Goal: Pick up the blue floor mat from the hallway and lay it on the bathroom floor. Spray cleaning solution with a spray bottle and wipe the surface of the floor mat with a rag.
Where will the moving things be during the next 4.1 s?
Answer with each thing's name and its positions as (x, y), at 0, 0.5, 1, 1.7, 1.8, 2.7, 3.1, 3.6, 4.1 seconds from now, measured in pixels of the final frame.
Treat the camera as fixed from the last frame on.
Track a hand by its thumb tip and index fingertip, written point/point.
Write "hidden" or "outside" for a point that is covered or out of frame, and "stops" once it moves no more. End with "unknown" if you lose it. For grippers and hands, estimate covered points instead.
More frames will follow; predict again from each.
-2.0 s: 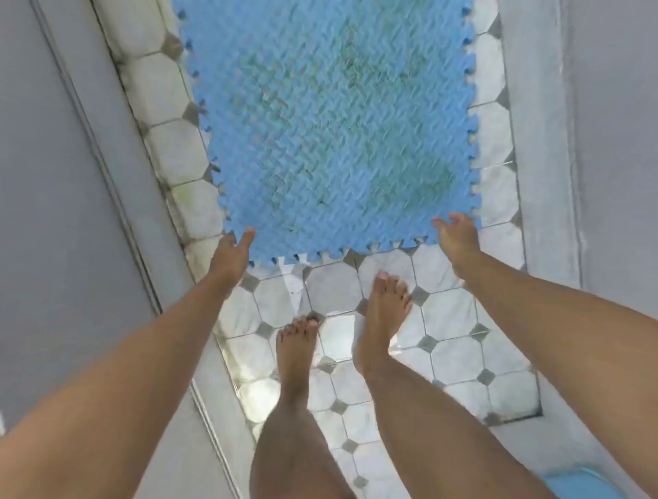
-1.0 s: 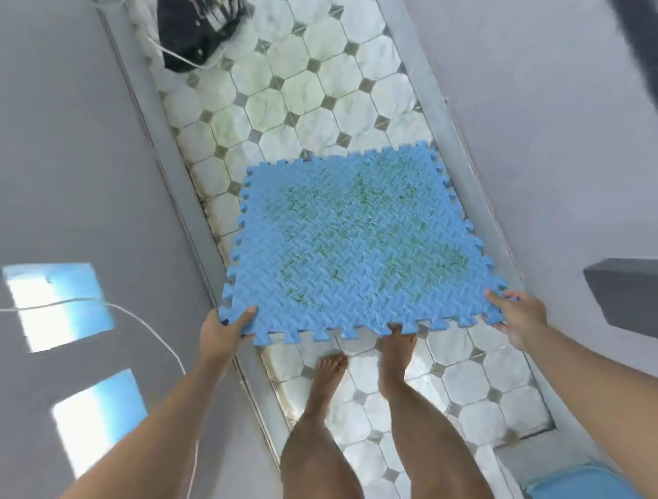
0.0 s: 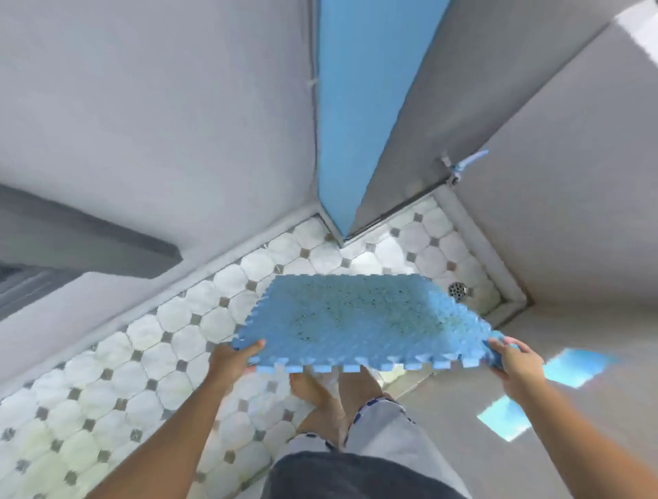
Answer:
blue foam floor mat: (358, 314) (431, 298) (445, 276) (446, 268) (443, 267) (417, 284) stops
pink spray bottle: hidden outside outside outside outside outside outside outside (495, 212)
left hand: (264, 346)/(256, 347) (377, 253)/(367, 252) (410, 220)/(401, 217) (415, 218)/(410, 208) (409, 222)/(401, 215) (618, 179)/(614, 164) outside outside outside
right hand: (489, 344)/(501, 340) (578, 358)/(599, 371) (566, 344)/(574, 371) (498, 344)/(496, 349) (493, 344)/(492, 346) (657, 269)/outside outside outside outside

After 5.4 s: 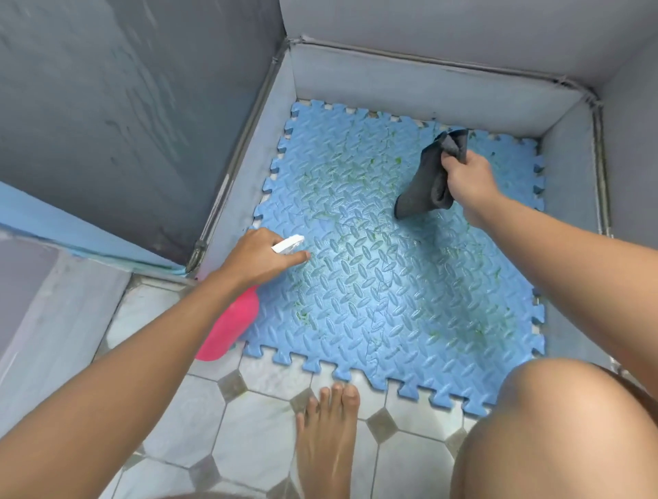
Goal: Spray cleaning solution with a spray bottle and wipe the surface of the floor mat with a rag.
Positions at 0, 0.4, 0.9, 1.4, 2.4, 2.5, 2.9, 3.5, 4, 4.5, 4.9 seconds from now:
pink spray bottle: (232, 311) (218, 327) (209, 362) (199, 396) (199, 373) (198, 374) (203, 375) (209, 373) (194, 389) (235, 355) (310, 312)
dark gray and yellow rag: (432, 177) (427, 181) (412, 184) (391, 200) (277, 323) (290, 304) (312, 304) (316, 305) (339, 227) (349, 284) (549, 206)
left hand: (309, 254)/(274, 265) (295, 274)/(265, 293) (281, 295)/(256, 301) (261, 313)/(249, 331) (238, 286)/(236, 296) (238, 286)/(236, 294) (252, 290)/(247, 304) (262, 289)/(260, 296) (241, 299)/(240, 304) (302, 286)/(299, 292) (365, 292)/(356, 286)
right hand: (447, 154)/(438, 159) (442, 154)/(434, 165) (427, 163)/(421, 166) (400, 179)/(397, 183) (288, 361)/(271, 344) (305, 323)/(288, 313) (317, 336)/(301, 322) (315, 339)/(298, 319) (347, 251)/(333, 231) (351, 268)/(353, 272) (552, 217)/(546, 217)

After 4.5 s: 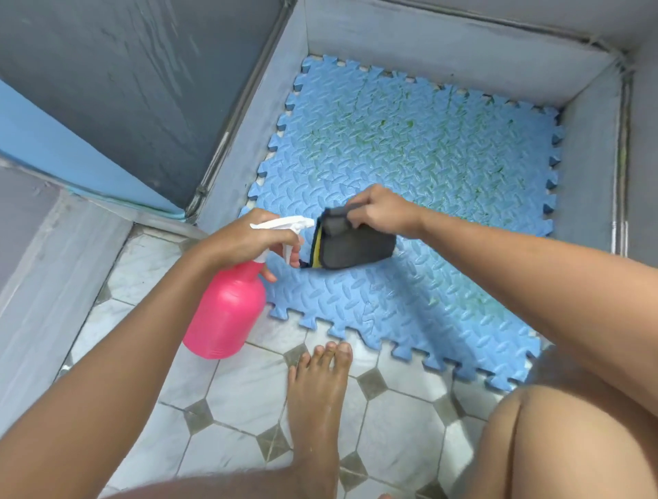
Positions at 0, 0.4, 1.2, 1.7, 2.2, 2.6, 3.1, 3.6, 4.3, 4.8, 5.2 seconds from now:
pink spray bottle: (230, 298) (308, 266) (309, 264) (305, 262) (315, 277) (308, 272) (308, 271) (281, 289) (255, 292) (293, 262) (327, 247)
dark gray and yellow rag: (350, 242) (567, 174) (526, 202) (416, 247) (485, 219) (461, 300) (463, 296) (440, 242) (413, 287) (435, 255) (516, 217)
left hand: (301, 236)/(298, 243) (365, 251)/(357, 245) (393, 207)/(372, 220) (383, 219)/(374, 224) (403, 264)/(386, 257) (399, 247)/(386, 246) (400, 242)/(385, 242) (365, 290)/(348, 284) (336, 258)/(318, 259) (380, 230)/(363, 226) (406, 193)/(380, 202)
right hand: (353, 224)/(354, 228) (566, 184)/(559, 185) (515, 206)/(528, 193) (429, 250)/(408, 241) (484, 238)/(478, 223) (490, 307)/(474, 304) (484, 359)/(464, 340) (446, 276)/(437, 264) (449, 313)/(428, 308) (453, 288)/(439, 273) (499, 245)/(510, 216)

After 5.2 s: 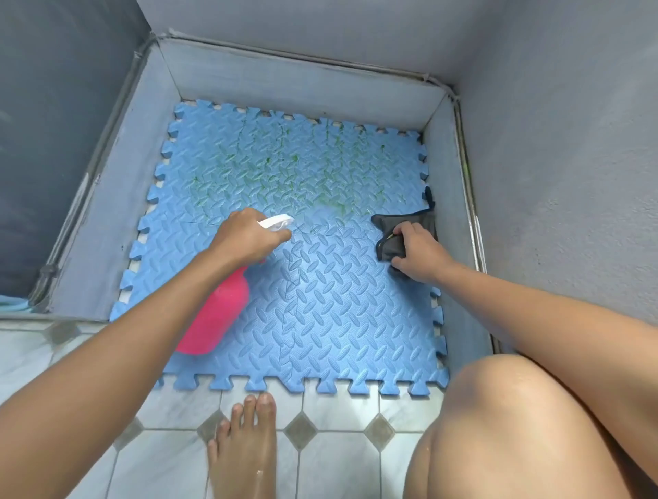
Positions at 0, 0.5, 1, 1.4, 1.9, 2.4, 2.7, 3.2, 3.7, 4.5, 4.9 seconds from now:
pink spray bottle: (220, 300) (225, 277) (249, 255) (246, 262) (238, 261) (235, 256) (238, 226) (249, 209) (243, 212) (206, 233) (201, 237)
dark gray and yellow rag: (401, 233) (403, 223) (403, 225) (406, 227) (318, 221) (346, 205) (383, 192) (389, 184) (323, 142) (334, 167) (337, 140)
left hand: (292, 231)/(270, 243) (303, 209)/(269, 224) (325, 191)/(298, 208) (322, 201)/(289, 211) (300, 184)/(274, 192) (304, 178)/(276, 195) (305, 160)/(273, 178) (314, 151)/(283, 161) (298, 153)/(277, 158) (270, 172)/(243, 186) (259, 172)/(240, 182)
right hand: (393, 260)/(396, 232) (389, 235)/(413, 220) (389, 234)/(409, 217) (399, 229)/(410, 219) (330, 234)/(318, 219) (365, 221)/(351, 206) (388, 211)/(387, 189) (394, 197)/(396, 182) (340, 155)/(328, 141) (337, 190)/(327, 172) (353, 148)/(340, 139)

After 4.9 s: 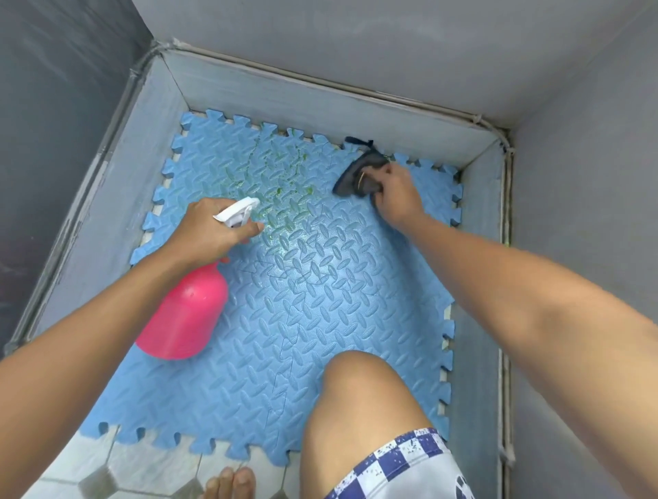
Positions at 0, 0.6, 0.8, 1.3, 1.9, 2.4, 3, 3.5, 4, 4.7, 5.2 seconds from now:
pink spray bottle: (190, 300) (180, 324) (171, 332) (169, 336) (160, 329) (179, 308) (134, 349) (121, 350) (123, 358) (119, 360) (108, 362)
dark gray and yellow rag: (361, 175) (379, 209) (377, 209) (376, 208) (376, 208) (375, 209) (349, 190) (252, 265) (242, 294) (271, 245) (218, 281)
left hand: (263, 225)/(242, 231) (258, 238)/(220, 253) (235, 233)/(199, 251) (234, 243)/(205, 257) (216, 233)/(186, 247) (250, 222)/(213, 234) (209, 263)/(166, 276) (178, 247)/(148, 262) (183, 255)/(151, 270) (180, 253)/(144, 279) (139, 247)/(116, 274)
right hand: (379, 187)/(365, 173) (389, 233)/(384, 210) (387, 233)/(384, 207) (385, 232)/(386, 204) (384, 232)/(385, 204) (385, 233)/(385, 204) (356, 211)/(348, 192) (271, 271)/(252, 262) (257, 323)/(237, 308) (252, 293)/(250, 253) (222, 320)/(201, 317)

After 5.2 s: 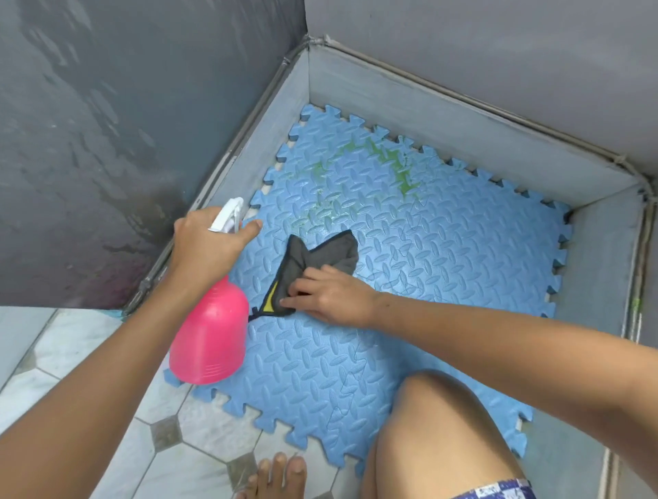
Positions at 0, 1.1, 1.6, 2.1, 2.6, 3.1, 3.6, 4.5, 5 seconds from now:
pink spray bottle: (212, 319) (270, 232) (265, 230) (263, 251) (227, 273) (255, 282) (241, 282) (227, 280) (208, 305)
dark gray and yellow rag: (308, 268) (480, 209) (344, 148) (500, 194) (323, 128) (541, 212) (358, 237) (329, 184) (336, 118)
left hand: (260, 219)/(232, 239) (344, 152)/(314, 166) (326, 159)/(302, 158) (318, 167)/(291, 182) (266, 195)/(260, 191) (333, 214)/(305, 222) (313, 206)/(297, 208) (273, 206)/(269, 199) (257, 224)/(252, 220)
right hand: (304, 306)/(286, 298) (472, 212)/(482, 205) (332, 171)/(329, 160) (493, 195)/(495, 189) (299, 146)/(297, 135) (536, 216)/(538, 209) (351, 262)/(339, 248) (320, 215)/(314, 201) (335, 129)/(329, 115)

